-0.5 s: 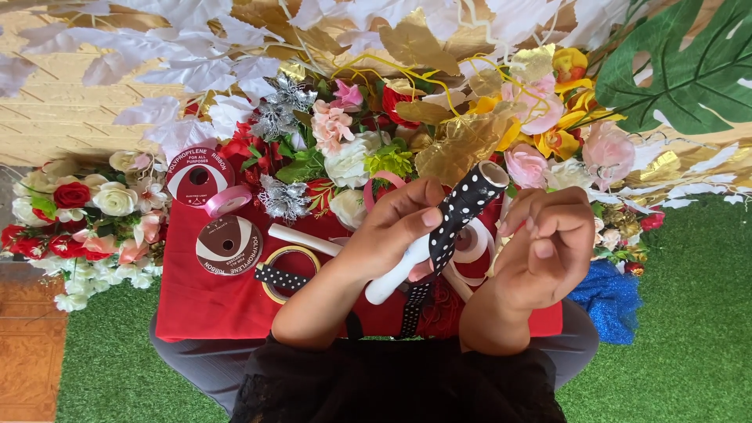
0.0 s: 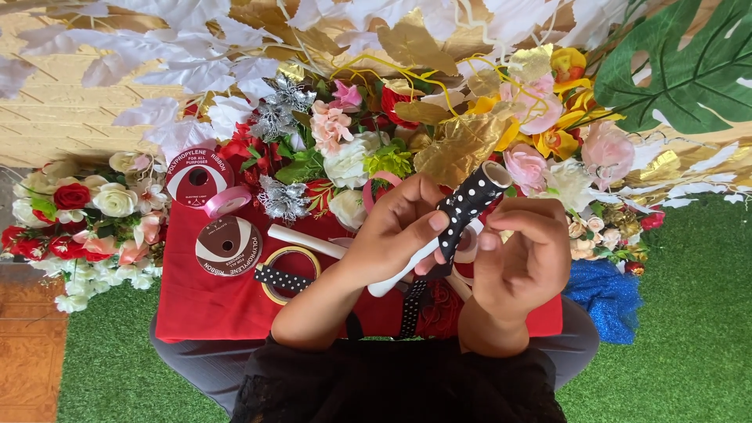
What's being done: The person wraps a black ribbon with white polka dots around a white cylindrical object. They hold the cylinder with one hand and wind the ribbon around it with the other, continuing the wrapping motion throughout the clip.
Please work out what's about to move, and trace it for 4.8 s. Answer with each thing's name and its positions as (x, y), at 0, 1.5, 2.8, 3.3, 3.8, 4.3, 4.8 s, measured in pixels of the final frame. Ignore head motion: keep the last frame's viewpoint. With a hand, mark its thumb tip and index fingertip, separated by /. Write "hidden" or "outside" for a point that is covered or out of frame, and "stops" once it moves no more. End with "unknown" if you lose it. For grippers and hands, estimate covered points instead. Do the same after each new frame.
white cylindrical tube: (437, 231) (462, 229) (448, 242) (448, 243) (452, 233) (439, 221) (435, 219)
black ribbon with white polka dots: (456, 219) (474, 224) (463, 233) (464, 232) (467, 231) (467, 224) (468, 221)
left hand: (440, 224)/(446, 223) (462, 232)/(460, 222) (448, 239)/(459, 233) (452, 241)/(461, 231) (452, 239)/(455, 220) (453, 233)/(434, 205) (458, 227)/(432, 201)
right hand: (485, 226)/(494, 217) (499, 220)/(498, 221) (552, 244)/(528, 251) (515, 234)/(538, 230) (480, 236)/(498, 235) (485, 226)/(493, 223) (483, 221)/(488, 217)

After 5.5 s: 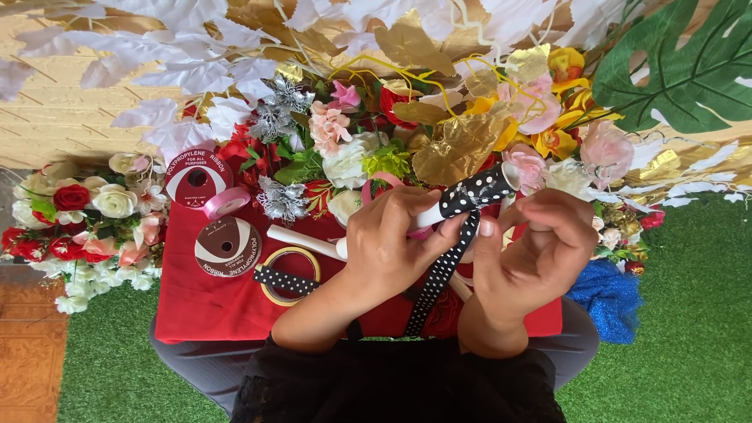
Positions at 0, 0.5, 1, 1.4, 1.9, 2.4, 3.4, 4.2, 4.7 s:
white cylindrical tube: (430, 214) (429, 219) (416, 209) (421, 201) (421, 210) (404, 198) (400, 202) (407, 208) (404, 209)
black ribbon with white polka dots: (466, 223) (460, 226) (452, 223) (444, 230) (453, 230) (451, 219) (440, 217) (442, 207) (439, 205)
left hand: (461, 214)/(430, 198) (457, 227)/(429, 202) (426, 216)/(417, 184) (417, 175)/(413, 177) (432, 204)/(454, 181) (437, 193)/(427, 178) (444, 193)/(419, 175) (448, 202)/(426, 183) (448, 203)/(422, 184)
right hand: (489, 214)/(534, 205) (477, 212)/(520, 189) (469, 212)/(484, 183) (462, 240)/(484, 217) (474, 222)/(499, 200) (463, 193)/(490, 179) (455, 182)/(458, 182) (464, 185)/(464, 196) (465, 189)/(467, 193)

